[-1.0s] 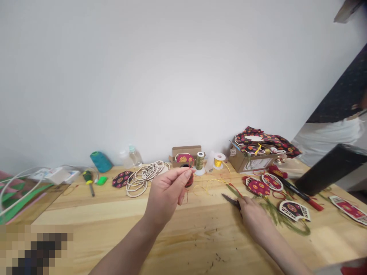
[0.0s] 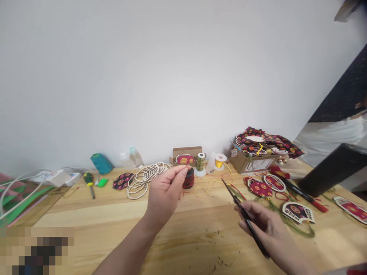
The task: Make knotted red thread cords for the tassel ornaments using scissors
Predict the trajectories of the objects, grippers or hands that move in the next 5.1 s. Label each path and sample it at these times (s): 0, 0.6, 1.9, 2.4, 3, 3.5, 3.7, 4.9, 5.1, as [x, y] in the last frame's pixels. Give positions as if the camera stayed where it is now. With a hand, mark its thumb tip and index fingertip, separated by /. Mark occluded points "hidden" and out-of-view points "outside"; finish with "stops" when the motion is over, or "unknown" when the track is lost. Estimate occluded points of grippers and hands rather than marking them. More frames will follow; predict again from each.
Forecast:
black scissors: [245, 217] [228, 212] [266, 215] stops
red thread cord: [185, 177] [189, 184] [188, 189] [191, 190] [193, 191] [200, 180] [209, 183] [193, 196] [192, 197]
left hand: [185, 169]/[191, 168] [190, 175]/[196, 172] [191, 172]/[196, 173] [192, 173]/[197, 175] [194, 177]/[200, 176] [198, 178]/[204, 179] [193, 176]/[195, 174] [196, 172]/[196, 176] [196, 173]/[197, 176]
right hand: [237, 217]/[236, 214] [235, 200]/[202, 222] [229, 192]/[224, 195] [196, 174]/[189, 168] [198, 173]/[196, 176] [211, 161]/[213, 166] [212, 158]/[215, 164] [199, 229]/[200, 241] [202, 239]/[201, 253]

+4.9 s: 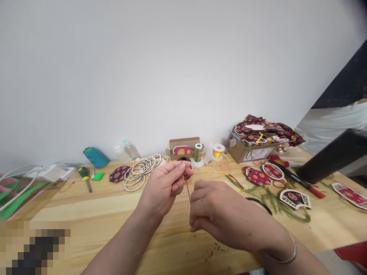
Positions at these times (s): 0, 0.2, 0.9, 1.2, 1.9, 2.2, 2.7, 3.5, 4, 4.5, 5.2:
black scissors: [257, 202] [257, 202] [257, 202] [257, 202] [257, 202] [257, 202] [244, 207] [227, 201] [220, 194] [217, 197] [214, 192]
red thread cord: [188, 189] [187, 190] [190, 209] [188, 190] [181, 193] [176, 195] [177, 196] [178, 195] [175, 193] [173, 196] [176, 190]
left hand: [190, 164]/[191, 168] [191, 165]/[192, 168] [192, 168]/[194, 174] [193, 172]/[195, 180] [185, 166]/[188, 173] [175, 161]/[179, 167] [180, 164]/[184, 171] [183, 165]/[186, 172] [174, 161]/[178, 169] [175, 164]/[178, 174] [175, 168]/[181, 174]
right hand: [194, 221]/[195, 233] [197, 230]/[196, 244] outside [199, 158]/[189, 153] [202, 159]/[203, 166] [224, 142]/[218, 137] [258, 213]/[251, 214] [217, 218]/[220, 203] [212, 201]/[206, 206] [200, 206]/[208, 211] [197, 201]/[207, 206]

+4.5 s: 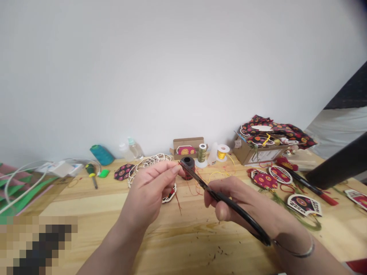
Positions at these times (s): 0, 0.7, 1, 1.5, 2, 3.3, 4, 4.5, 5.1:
black scissors: [224, 200] [220, 194] [220, 193] [221, 192] [219, 192] [244, 219] stops
red thread cord: [177, 197] [180, 191] [182, 188] [181, 190] [180, 191] [188, 197] [189, 194] [190, 192] [191, 191]
left hand: [180, 164]/[183, 174] [180, 169]/[185, 175] [181, 167]/[186, 175] [179, 168]/[179, 181] [180, 167]/[181, 177] [182, 168]/[181, 180] [184, 165]/[186, 176] [190, 169]/[196, 174] [190, 170]/[194, 177]
right hand: [206, 210]/[212, 213] [201, 203]/[212, 208] [204, 203]/[213, 209] [209, 200]/[211, 208] [203, 203]/[211, 209] [202, 179]/[197, 170] [195, 162]/[194, 170] [196, 164]/[193, 171] [196, 158]/[193, 167]

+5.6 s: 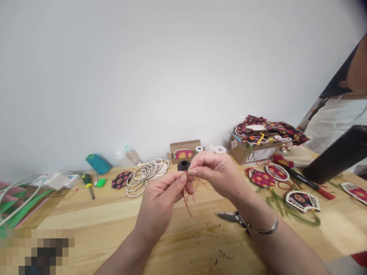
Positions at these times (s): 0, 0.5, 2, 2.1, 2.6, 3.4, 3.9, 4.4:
left hand: [186, 176]/[191, 185] [186, 175]/[192, 177] [187, 178]/[194, 183] [187, 177]/[194, 181] [186, 175]/[193, 180] [187, 176]/[194, 182] [186, 175]/[190, 183] [189, 178]/[194, 187]
right hand: [186, 170]/[190, 177] [190, 168]/[193, 176] [187, 171]/[189, 171] [186, 171]/[190, 173] [189, 169]/[193, 175] [186, 172]/[191, 178] [189, 162]/[186, 169] [185, 173]/[187, 175]

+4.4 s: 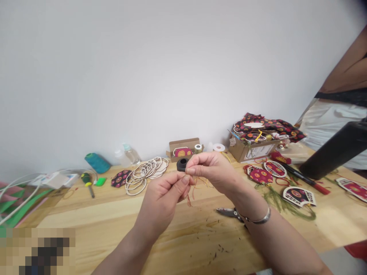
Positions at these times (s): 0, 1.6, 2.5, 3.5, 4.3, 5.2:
red thread cord: [189, 191] [189, 194] [194, 191] [188, 189] [181, 171] [176, 179]
left hand: [189, 176]/[194, 184] [189, 176]/[192, 181] [193, 176]/[199, 179] [186, 171]/[189, 168] [175, 163]/[178, 164] [149, 177]/[146, 186]

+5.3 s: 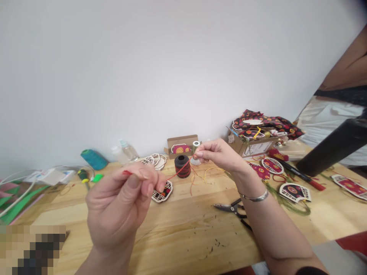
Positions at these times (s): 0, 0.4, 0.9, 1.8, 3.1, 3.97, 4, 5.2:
red thread cord: [173, 174] [174, 174] [178, 162] [195, 187] [182, 184] [172, 197] [171, 197] [170, 194]
left hand: [143, 176]/[144, 184] [174, 161]/[177, 158] [157, 158]/[162, 159] [138, 168]/[156, 174] [190, 169]/[190, 180] [185, 166]/[188, 169] [185, 166]/[187, 169] [181, 163]/[185, 166]
right hand: [195, 154]/[196, 159] [182, 160]/[170, 153] [184, 164]/[187, 168] [193, 164]/[196, 170] [193, 161]/[193, 171] [237, 203]/[230, 203] [241, 205]/[233, 204] [249, 220]/[237, 212]

